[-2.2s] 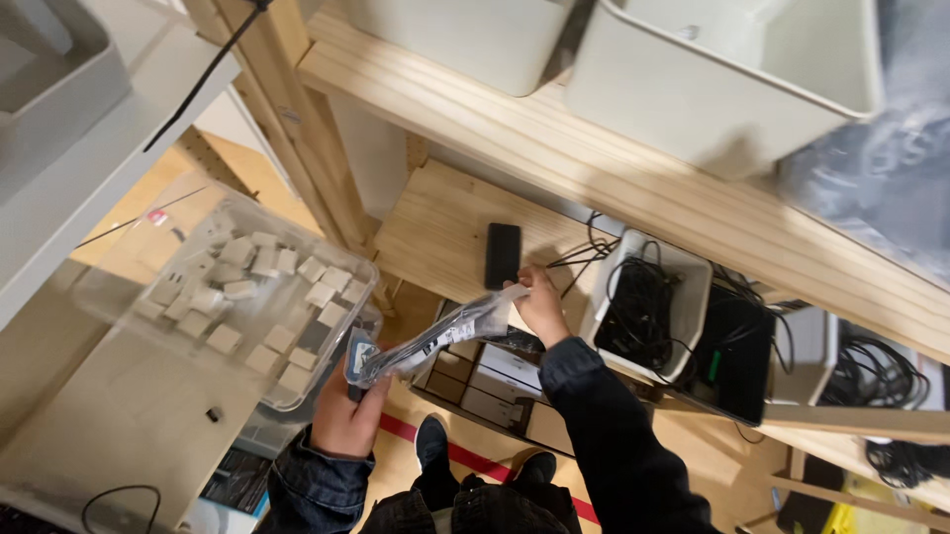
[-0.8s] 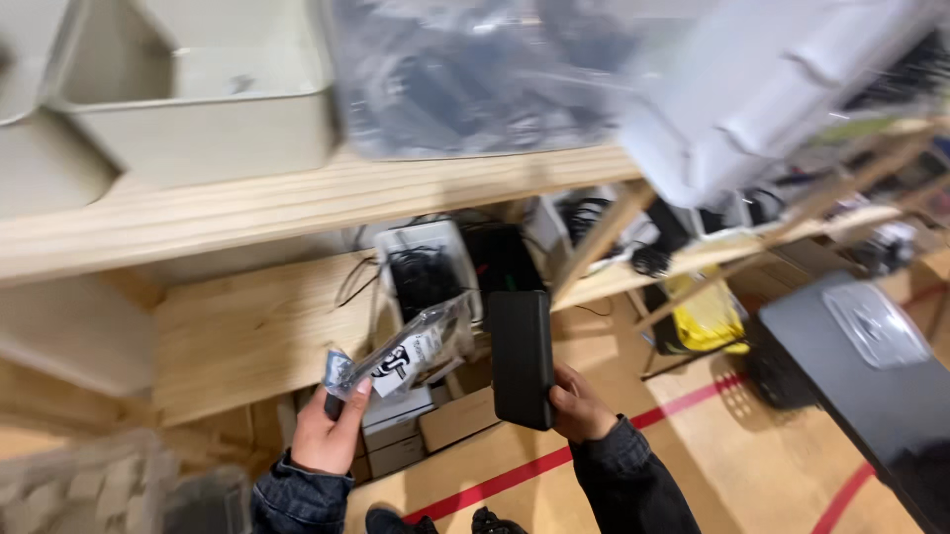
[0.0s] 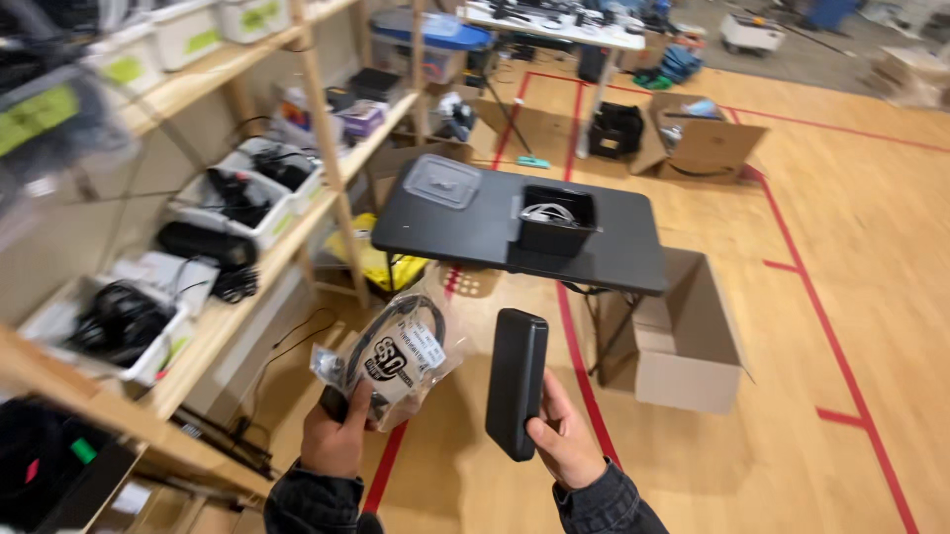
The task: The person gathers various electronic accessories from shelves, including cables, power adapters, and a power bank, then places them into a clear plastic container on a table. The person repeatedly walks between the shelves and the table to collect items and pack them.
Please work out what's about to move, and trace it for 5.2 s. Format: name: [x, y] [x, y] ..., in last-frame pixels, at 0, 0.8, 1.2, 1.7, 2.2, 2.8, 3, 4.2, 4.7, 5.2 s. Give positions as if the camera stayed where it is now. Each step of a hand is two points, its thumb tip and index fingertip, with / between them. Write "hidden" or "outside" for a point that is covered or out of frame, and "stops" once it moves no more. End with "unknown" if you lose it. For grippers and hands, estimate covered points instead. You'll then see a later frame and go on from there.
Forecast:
black power bank: [517, 383] [620, 281] [621, 214] [572, 192] [535, 233] hidden hidden hidden hidden hidden
USB cable in clear plastic bag: [404, 353] [547, 246] [538, 184] [509, 168] [514, 164] [530, 179] [535, 194] [549, 225] [538, 220] [542, 232]
small black device with red label: [334, 402] [498, 271] [500, 210] [481, 193] [492, 186] [499, 193] [501, 202] [522, 227] [551, 229] [568, 241]
left hand: [367, 386]/[370, 410] [520, 265]/[520, 274] [517, 198]/[510, 207] [493, 183]/[488, 190] [506, 177]/[495, 187] [513, 186]/[500, 194] [511, 193]/[498, 202] [532, 224]/[525, 226] [551, 237]/[546, 233] [541, 255]/[527, 245]
right hand: [533, 423]/[525, 361] [622, 300]/[627, 280] [614, 229]/[617, 217] [573, 216]/[579, 192] [547, 248]/[536, 225] [543, 254]/[536, 240] [546, 229]/[542, 231] [536, 247]/[526, 233] [556, 223]/[551, 219] [566, 236]/[568, 229]

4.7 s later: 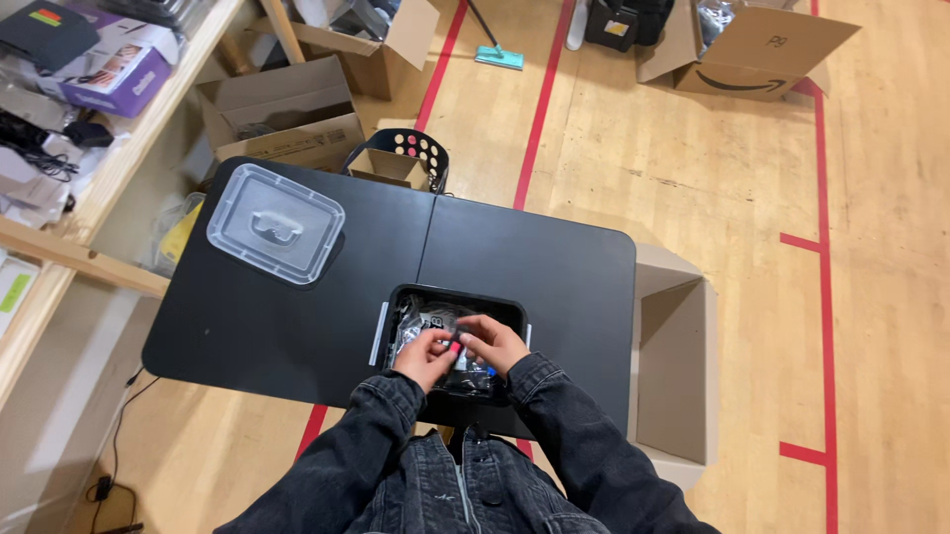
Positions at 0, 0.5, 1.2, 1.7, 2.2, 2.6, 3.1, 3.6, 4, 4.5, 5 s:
USB cable in clear plastic bag: [433, 329] [443, 339] [422, 351] [368, 493] hidden hidden hidden hidden hidden hidden hidden
small black device with red label: [456, 341] [486, 353] hidden hidden hidden hidden hidden hidden hidden hidden hidden
left hand: [454, 358]/[451, 338] [444, 366]/[427, 337] [384, 381]/[384, 353] outside outside outside unknown
right hand: [463, 339]/[459, 320] [485, 341]/[489, 330] [430, 351]/[425, 341] outside outside outside outside outside outside outside outside

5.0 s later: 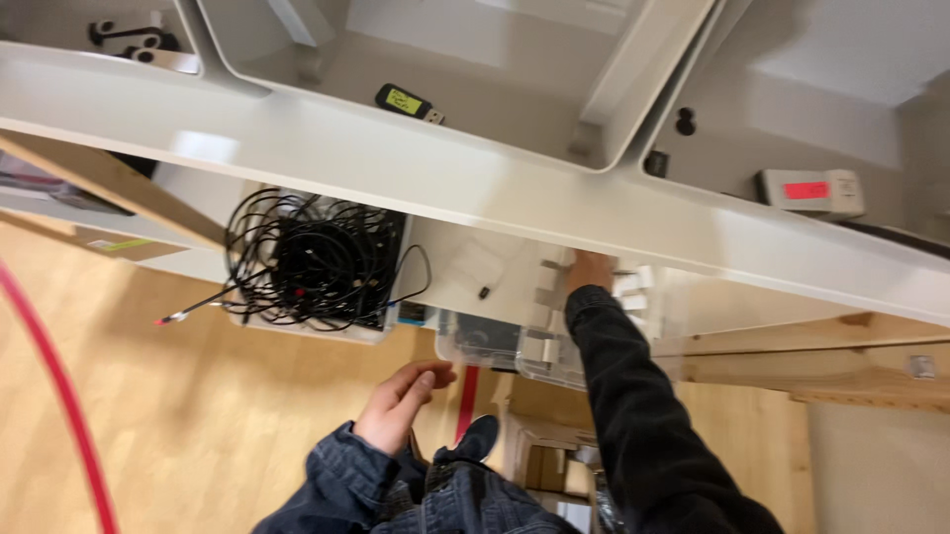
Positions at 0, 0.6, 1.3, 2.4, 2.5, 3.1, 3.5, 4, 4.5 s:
white power adapter: hidden [456, 345] [314, 405] [265, 387] [250, 389] [194, 406] [197, 395] [204, 396] [205, 401]
left hand: [430, 375]/[449, 366] [427, 340]/[450, 323] [312, 364]/[326, 383] [234, 348]/[282, 348] [233, 357]/[265, 352] [191, 370]/[209, 363] [196, 363]/[213, 358] [204, 363]/[221, 356] [202, 369]/[221, 361]
right hand: [580, 266]/[574, 243] [455, 372]/[474, 315] [485, 291]/[494, 285] [359, 266]/[353, 268] [329, 271]/[332, 280] [286, 322]/[297, 306] [374, 299]/[379, 289] [372, 282]/[378, 251] [383, 241]/[387, 265]

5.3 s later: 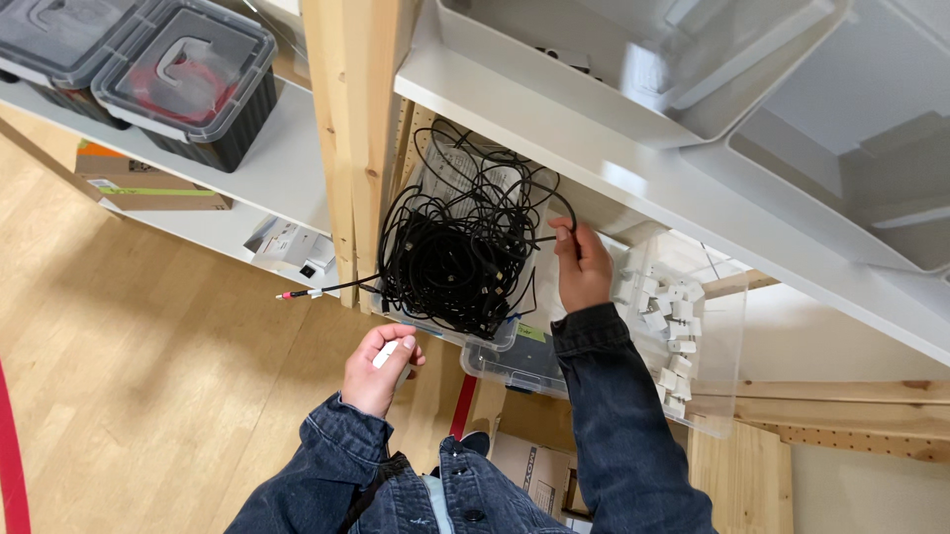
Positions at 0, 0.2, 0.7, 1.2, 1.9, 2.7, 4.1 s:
white power adapter: [390, 359] [399, 333] [479, 279] [446, 280] [393, 289] [443, 318] outside
loose black cable: [552, 215] [563, 231] [556, 253] [515, 212] [455, 263] [511, 315] outside
left hand: [410, 341]/[410, 330] [427, 320]/[416, 293] [529, 276]/[522, 253] [466, 228]/[490, 211] [417, 266]/[426, 255] [478, 312]/[474, 299] outside
right hand: [566, 230]/[555, 223] [590, 248]/[577, 238] [612, 295]/[590, 287] [590, 288]/[584, 255] [532, 239]/[513, 233] [567, 329]/[545, 303] outside

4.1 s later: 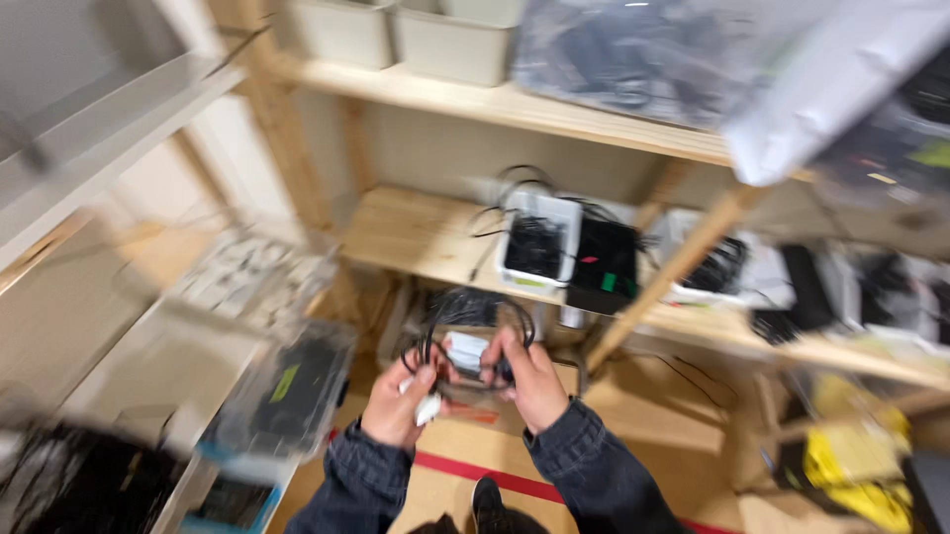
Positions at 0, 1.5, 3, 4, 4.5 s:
white power adapter: [426, 406] outside outside outside hidden
loose black cable: [468, 319] outside outside outside outside
left hand: [433, 371]/[443, 355] outside outside outside outside
right hand: [506, 331]/[493, 361] outside outside outside outside

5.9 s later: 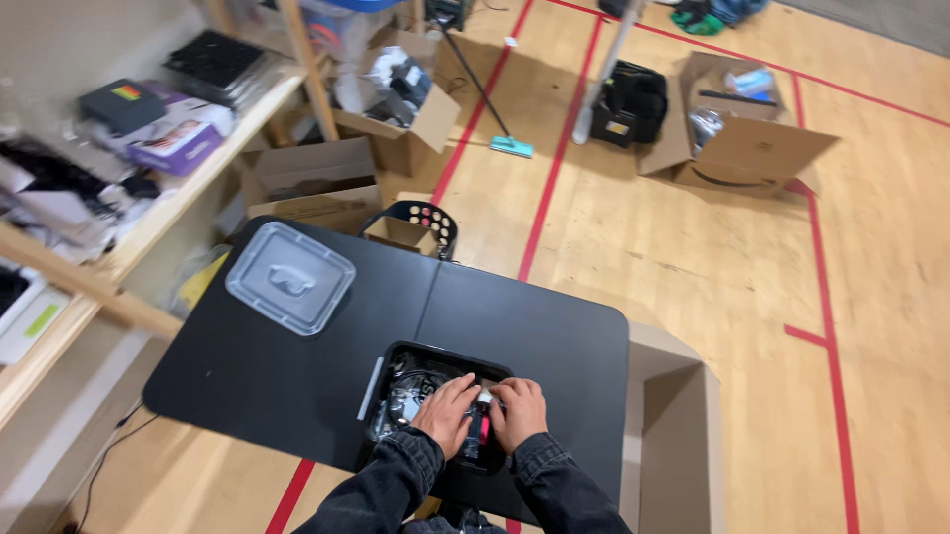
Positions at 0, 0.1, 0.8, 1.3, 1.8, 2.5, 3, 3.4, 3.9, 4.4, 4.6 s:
left hand: [467, 417]/[478, 388] [442, 410]/[455, 387] outside outside unknown
right hand: [491, 398]/[491, 390] [480, 396]/[474, 390] outside outside unknown

